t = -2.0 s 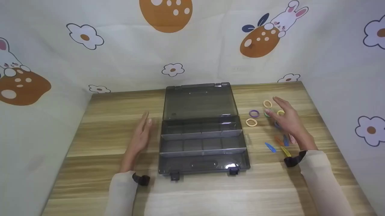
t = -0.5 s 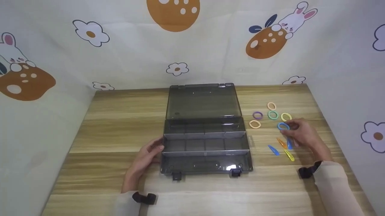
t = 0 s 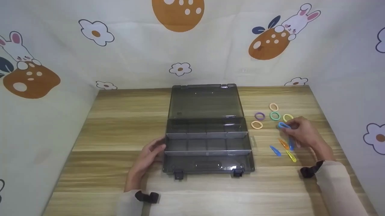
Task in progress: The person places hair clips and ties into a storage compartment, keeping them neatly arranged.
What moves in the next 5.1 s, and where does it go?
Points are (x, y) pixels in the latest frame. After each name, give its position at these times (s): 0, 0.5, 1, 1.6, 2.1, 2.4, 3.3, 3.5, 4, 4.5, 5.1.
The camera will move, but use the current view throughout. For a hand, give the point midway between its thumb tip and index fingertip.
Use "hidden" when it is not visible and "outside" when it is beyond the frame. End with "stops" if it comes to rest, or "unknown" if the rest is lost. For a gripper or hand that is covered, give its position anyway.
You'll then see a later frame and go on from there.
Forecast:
blue hair tie: (284, 126) (272, 116) (253, 111) (225, 108) (205, 107) (192, 111) (176, 127) (176, 128) stops
right hand: (281, 129) (270, 120) (250, 113) (223, 112) (203, 110) (190, 114) (174, 129) (174, 131) (174, 128) (190, 112) (228, 106)

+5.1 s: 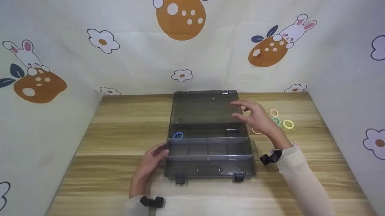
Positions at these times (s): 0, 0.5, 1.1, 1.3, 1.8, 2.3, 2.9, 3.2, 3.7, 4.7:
yellow hair tie: (288, 124) (288, 124) (288, 124) (288, 124) (288, 124) (288, 124) (288, 124) (285, 123) (277, 114) (238, 105)
right hand: (229, 111) (259, 109) (281, 115) (285, 118) (284, 126) (284, 127) (285, 128) (282, 127) (275, 119) (236, 109)

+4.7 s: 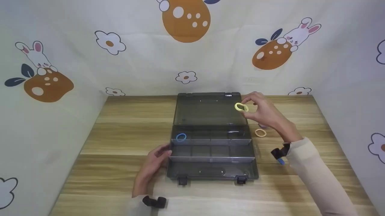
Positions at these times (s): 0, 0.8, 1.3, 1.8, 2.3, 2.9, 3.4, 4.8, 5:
yellow hair tie: (241, 107) (210, 108) (196, 121) (194, 130) (192, 134) stops
right hand: (240, 111) (209, 112) (195, 125) (192, 134) (191, 137) (193, 133) (209, 122) (274, 106) (276, 108)

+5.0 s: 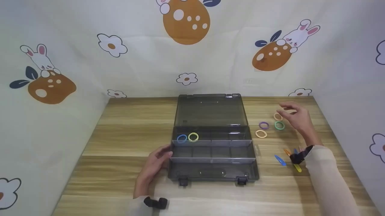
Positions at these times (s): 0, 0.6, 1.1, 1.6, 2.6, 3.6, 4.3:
peach hair tie: (278, 116) (278, 117) (278, 116) (276, 117) (269, 107) (232, 104) (206, 122)
right hand: (277, 109) (275, 117) (273, 119) (273, 120) (268, 110) (228, 106) (201, 125)

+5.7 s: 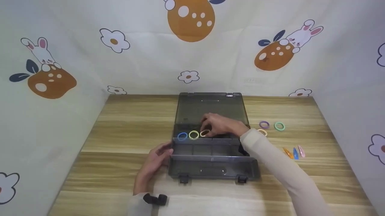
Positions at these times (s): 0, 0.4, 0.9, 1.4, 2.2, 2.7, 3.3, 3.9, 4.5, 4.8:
green hair tie: (279, 126) (279, 126) (279, 126) (279, 126) (279, 126) (279, 126) (279, 126) (279, 126) (276, 117) (274, 113)
right hand: (202, 136) (201, 128) (218, 115) (248, 109) (278, 116) (278, 123) (275, 129) (276, 128) (274, 120) (271, 115)

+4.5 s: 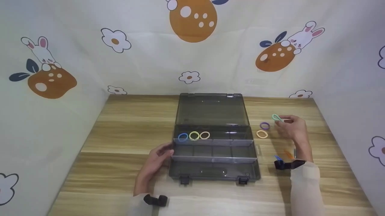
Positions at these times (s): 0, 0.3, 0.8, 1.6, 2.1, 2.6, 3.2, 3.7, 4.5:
green hair tie: (277, 118) (275, 114) (255, 114) (227, 127) (221, 131) (217, 134) stops
right hand: (275, 121) (272, 117) (252, 116) (224, 130) (218, 134) (215, 136) (216, 135) (226, 126) (257, 124)

